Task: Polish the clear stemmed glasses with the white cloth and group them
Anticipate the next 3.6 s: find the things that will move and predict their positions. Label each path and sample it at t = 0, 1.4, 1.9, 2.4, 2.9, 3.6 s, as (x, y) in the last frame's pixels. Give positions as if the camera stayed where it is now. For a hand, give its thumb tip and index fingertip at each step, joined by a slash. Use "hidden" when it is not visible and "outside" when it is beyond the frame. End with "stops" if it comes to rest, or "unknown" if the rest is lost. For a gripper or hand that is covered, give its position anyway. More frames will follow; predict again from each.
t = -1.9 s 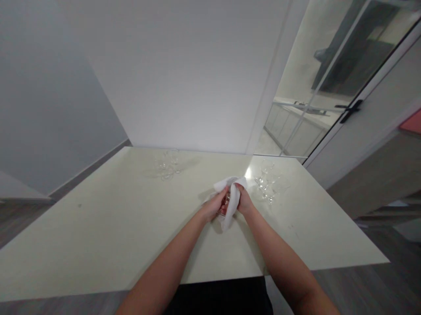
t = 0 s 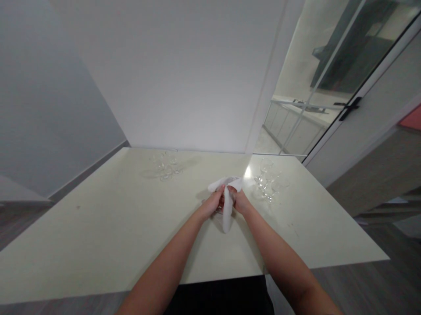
right hand: (228, 185)/(228, 185) (229, 182)/(229, 180) (234, 179)/(233, 180) (232, 180)/(232, 181) stops

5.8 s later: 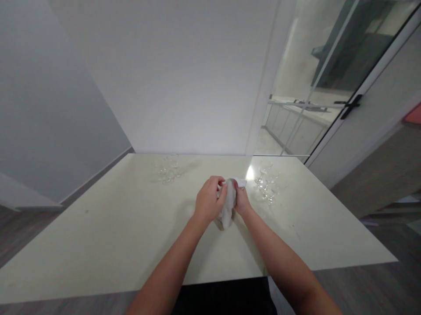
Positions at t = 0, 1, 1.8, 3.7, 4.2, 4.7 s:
left hand: (229, 186)/(229, 180) (227, 191)/(226, 197) (230, 197)/(228, 203) (227, 192)/(227, 210) (223, 190)/(218, 184) (222, 189)/(216, 184)

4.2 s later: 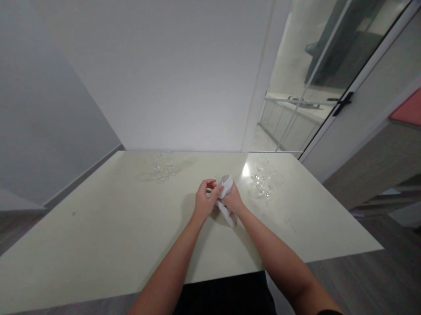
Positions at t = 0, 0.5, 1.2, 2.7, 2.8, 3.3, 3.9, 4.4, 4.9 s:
white cloth: (226, 198) (221, 204) (222, 219) (223, 214) (222, 213) (220, 199) (223, 200) (229, 205) (226, 203)
clear stemmed glass: (217, 188) (214, 189) (217, 194) (216, 190) (214, 189) (193, 180) (206, 184) (213, 191) (212, 191)
left hand: (220, 188)/(215, 182) (219, 186)/(212, 181) (218, 188)/(221, 181) (223, 188)/(217, 180) (222, 187)/(216, 180) (201, 181)/(189, 172) (218, 188)/(201, 171) (220, 198)/(225, 183) (218, 197)/(220, 181)
right hand: (216, 193)/(221, 184) (213, 199)/(212, 185) (210, 210)/(208, 204) (213, 201)/(212, 195) (212, 200)/(212, 195) (227, 179)/(223, 184) (231, 177)/(222, 183) (220, 192)/(220, 187) (223, 186)/(220, 185)

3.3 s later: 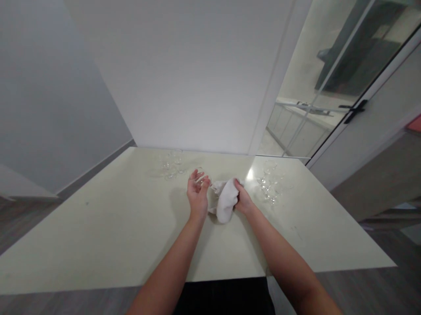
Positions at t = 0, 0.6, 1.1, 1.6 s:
white cloth: (226, 200) (229, 201) (234, 207) (232, 205)
clear stemmed glass: (201, 179) (214, 184) (219, 191) (218, 192)
left hand: (209, 180)/(198, 171) (225, 189)/(210, 171) (226, 198)/(231, 185) (224, 197)/(227, 182)
right hand: (234, 181)/(229, 185) (238, 179)/(228, 184) (226, 192)/(226, 188) (229, 187)/(226, 186)

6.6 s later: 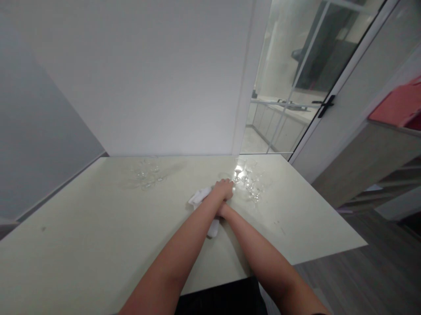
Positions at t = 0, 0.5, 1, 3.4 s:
white cloth: hidden hidden (211, 217) (219, 201)
clear stemmed glass: (142, 176) (142, 176) (142, 176) (212, 198)
left hand: (230, 191)/(233, 186) (230, 190)/(234, 185) (224, 186)/(219, 176) (209, 194)/(215, 209)

